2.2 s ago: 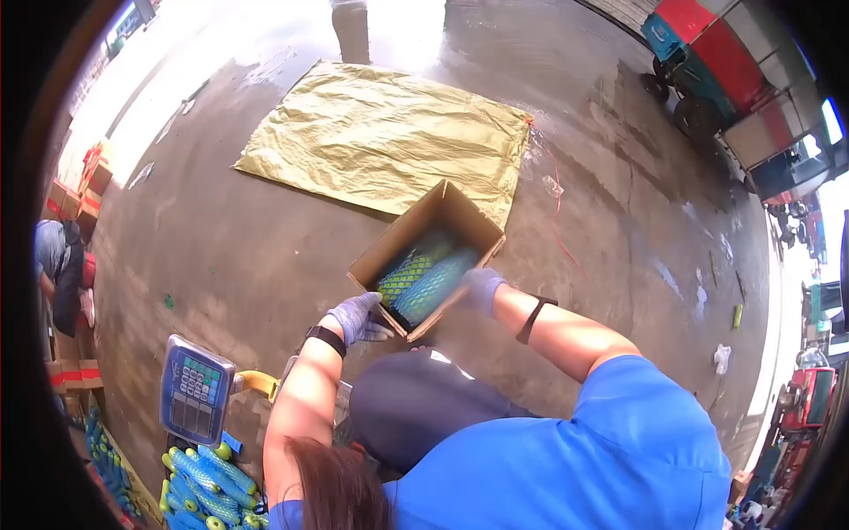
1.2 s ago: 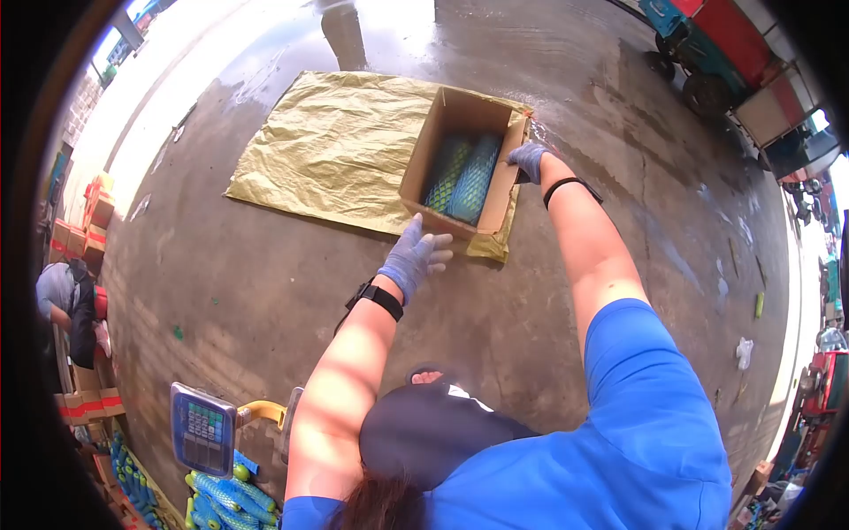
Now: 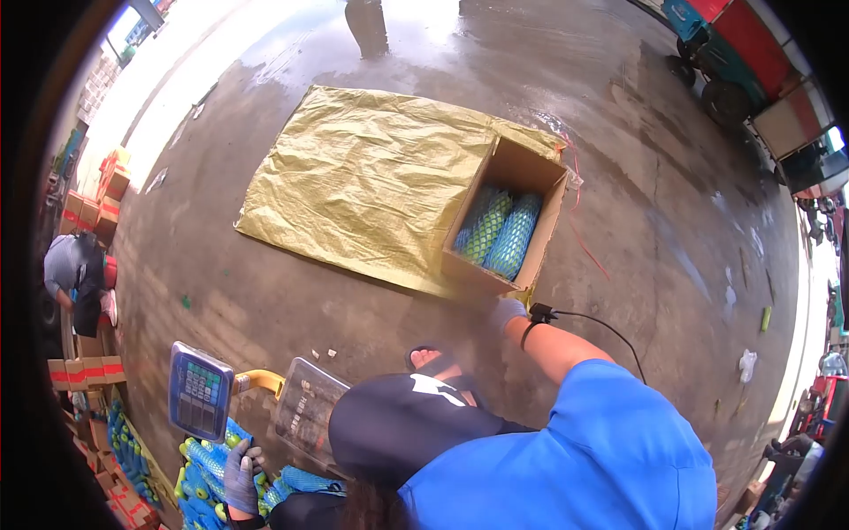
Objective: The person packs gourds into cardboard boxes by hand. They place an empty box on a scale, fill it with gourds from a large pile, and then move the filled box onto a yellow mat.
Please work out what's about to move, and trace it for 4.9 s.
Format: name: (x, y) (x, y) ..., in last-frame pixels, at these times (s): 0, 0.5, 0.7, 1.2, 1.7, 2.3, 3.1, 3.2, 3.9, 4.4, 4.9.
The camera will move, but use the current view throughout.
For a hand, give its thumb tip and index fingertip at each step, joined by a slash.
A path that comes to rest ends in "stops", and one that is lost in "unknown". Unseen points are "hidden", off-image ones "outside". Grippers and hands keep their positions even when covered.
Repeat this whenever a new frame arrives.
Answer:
cardboard box with red tape: (505, 219) (505, 219) (505, 262) (504, 234) (535, 179) (550, 169) stops
yellow woven mat: (391, 192) (283, 298) stops
left hand: (243, 457)/(243, 441) (280, 400)/(285, 384) (359, 341)/(360, 325) (448, 254)/(439, 261) (424, 220)/(417, 217) unknown
right hand: (494, 314)/(494, 311) (543, 303)/(537, 304) (541, 287)/(538, 287) (545, 255)/(543, 251) (575, 190)/(580, 190) (455, 238)/(466, 194) outside outside (292, 508)/(289, 510) (295, 510)/(290, 509) outside/(235, 504)

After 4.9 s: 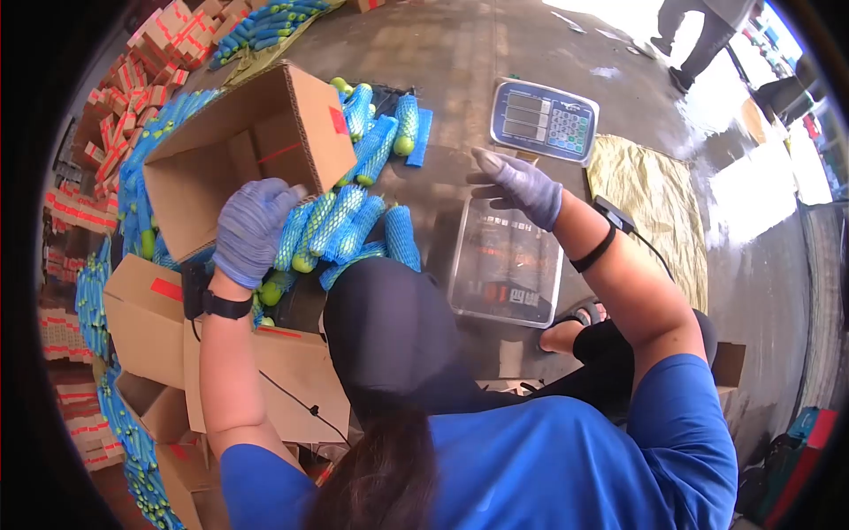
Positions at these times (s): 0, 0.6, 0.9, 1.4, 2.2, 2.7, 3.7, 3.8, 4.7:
cardboard box with red tape: (248, 156) (524, 215) (536, 234) (520, 237) (530, 222) stops
green gourd in blue net: (402, 238) (402, 238) (401, 237) (389, 208) (531, 259) (502, 243) stops
green gourd in blue net: hidden hidden (356, 203) (356, 203) (344, 214) (340, 218) (537, 241) (520, 242) (520, 242)
left hand: (282, 209)/(300, 189) (388, 155)/(393, 150) (415, 246)/(381, 239) (387, 204)/(388, 193) (512, 265)/(519, 239) (354, 216)/(328, 200) (517, 235)/(517, 228) (500, 238)/(502, 235) (371, 240)/(346, 225)
right hand: (478, 162)/(474, 160) (591, 244)/(583, 237) (599, 259)/(592, 250) (588, 249)/(584, 254) (594, 265)/(594, 264) (596, 240)/(594, 243) (591, 235)/(594, 236) (592, 234)/(594, 233) (601, 217)/(606, 212)

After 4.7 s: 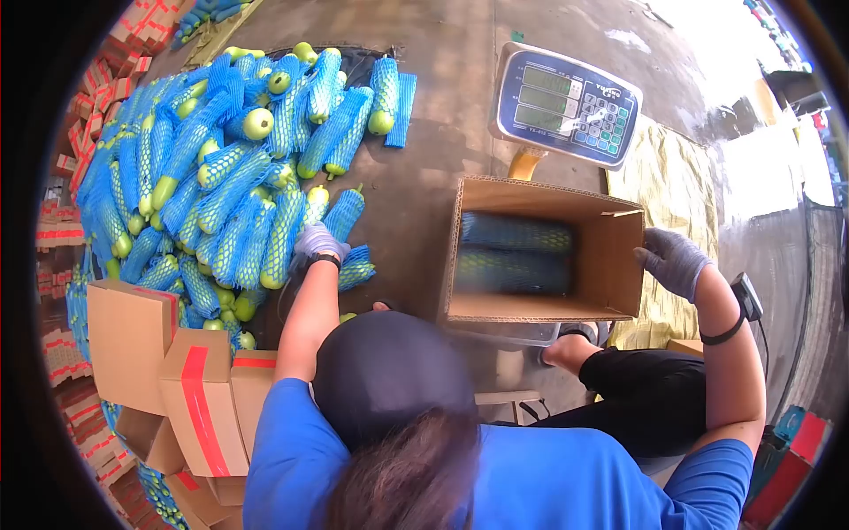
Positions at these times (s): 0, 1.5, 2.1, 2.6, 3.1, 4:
green gourd in blue net: (337, 223) (521, 244) stops
left hand: (346, 249)/(315, 231) (364, 221)/(371, 167) (333, 301)/(338, 294) (372, 294)/(366, 282) (348, 279)/(333, 251) (305, 234)/(297, 200)
right hand: (638, 255)/(642, 243) (626, 270)/(631, 249) (687, 263)/(689, 239) (726, 267)/(723, 251) (701, 266)/(701, 256) (676, 289)/(672, 278)

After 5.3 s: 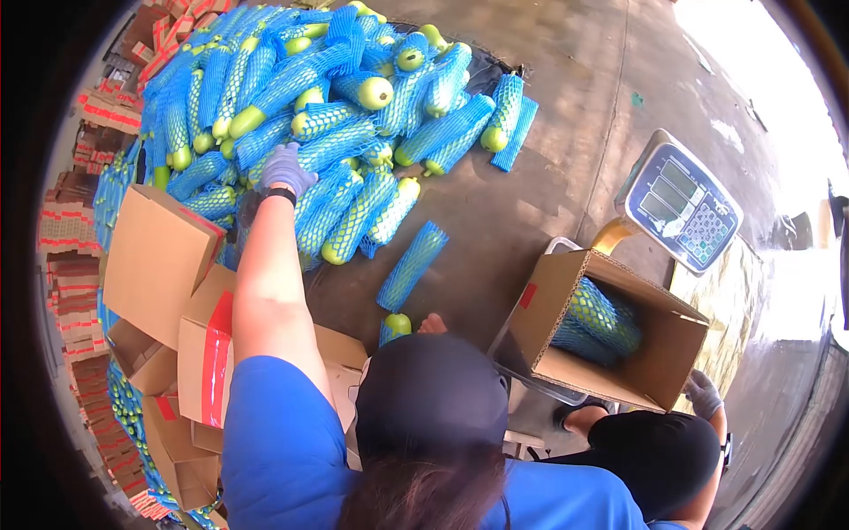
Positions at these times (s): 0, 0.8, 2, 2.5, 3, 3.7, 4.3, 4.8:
cardboard box with red tape: (608, 329) (608, 329) (604, 314) (719, 363) (716, 427) (715, 431) hidden hidden
cardboard box with red tape: (212, 351) (212, 351) (212, 351) (212, 351) (212, 351) (212, 351) (219, 361) (253, 421)
green gourd in blue net: (318, 150) (646, 366) (643, 391) (643, 391) (643, 391) hidden hidden hidden
left hand: (313, 177)/(291, 144) (602, 361)/(621, 312) (518, 257)/(508, 248) (698, 358)/(679, 345) (706, 443)/(701, 438) (489, 217)/(453, 153) (233, 365)/(195, 357) (205, 499)/(204, 481)
right hand: (686, 381)/(685, 372) (690, 401)/(690, 382) (678, 381)/(673, 382) (753, 408)/(750, 404) (742, 450)/(740, 448) (713, 446)/(719, 440) (762, 337)/(764, 316) (644, 359)/(644, 333)

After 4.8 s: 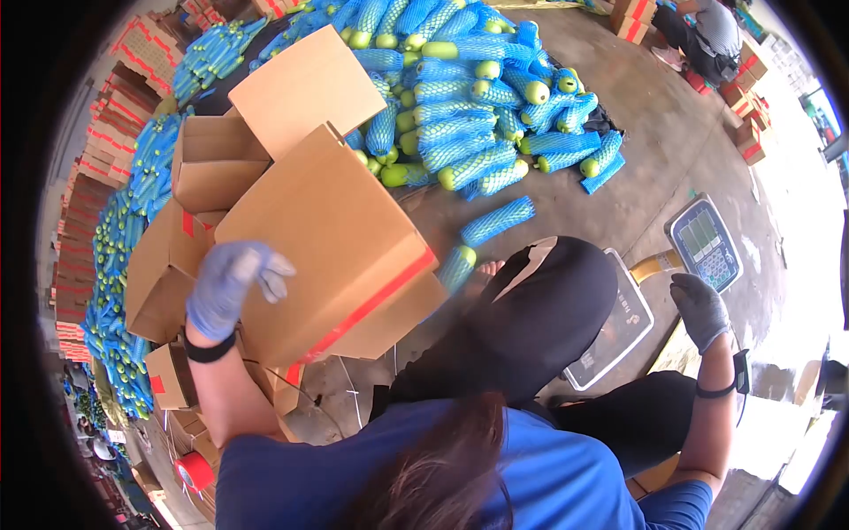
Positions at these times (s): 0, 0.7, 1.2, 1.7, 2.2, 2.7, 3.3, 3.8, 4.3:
cardboard box with red tape: (322, 249) (756, 162) (627, 308) (616, 340) (625, 327) (625, 326) (641, 332) (633, 329) (626, 342)
green gourd in blue net: hidden hidden hidden (487, 160) (477, 157) (520, 211) (638, 324) (629, 311) (629, 311)
left hand: (272, 242)/(272, 236) (703, 165)/(699, 108) (677, 247)/(671, 233) (471, 168)/(469, 152) (466, 177)/(456, 153) (505, 224)/(506, 190) (633, 327)/(639, 308) (681, 271)/(670, 275) (383, 198)/(376, 183)
right hand: (677, 289)/(677, 276) (770, 289)/(735, 265) (675, 354)/(671, 346) (678, 360)/(673, 369) (679, 352)/(679, 359) (677, 355)/(674, 358) (685, 355)/(675, 368) (687, 359)/(679, 371) (689, 363)/(686, 372)

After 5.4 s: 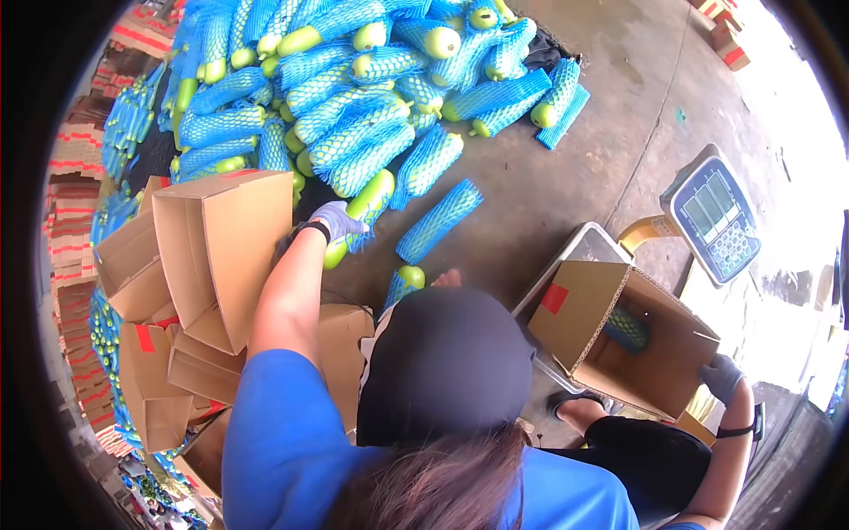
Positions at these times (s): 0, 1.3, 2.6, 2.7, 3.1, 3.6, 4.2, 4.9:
cardboard box with red tape: (626, 338) (650, 378) (635, 362) (636, 362) (620, 344) stops
green gourd with loose blue net: (358, 216) (657, 341) (585, 341) (583, 340) (613, 355) stops
left hand: (363, 230)/(354, 216) (608, 295)/(624, 246) (608, 286)/(606, 273) (612, 290)/(609, 275) (450, 208)/(438, 189) (370, 167)/(350, 143) (331, 127)/(312, 105) (315, 135)/(303, 102)
right hand: (703, 370)/(701, 370) (651, 380)/(664, 337) (615, 371)/(616, 366) (613, 364)/(614, 360) (635, 382)/(638, 352) (649, 372)/(653, 341) (662, 361)/(666, 334) (673, 366)/(679, 345)

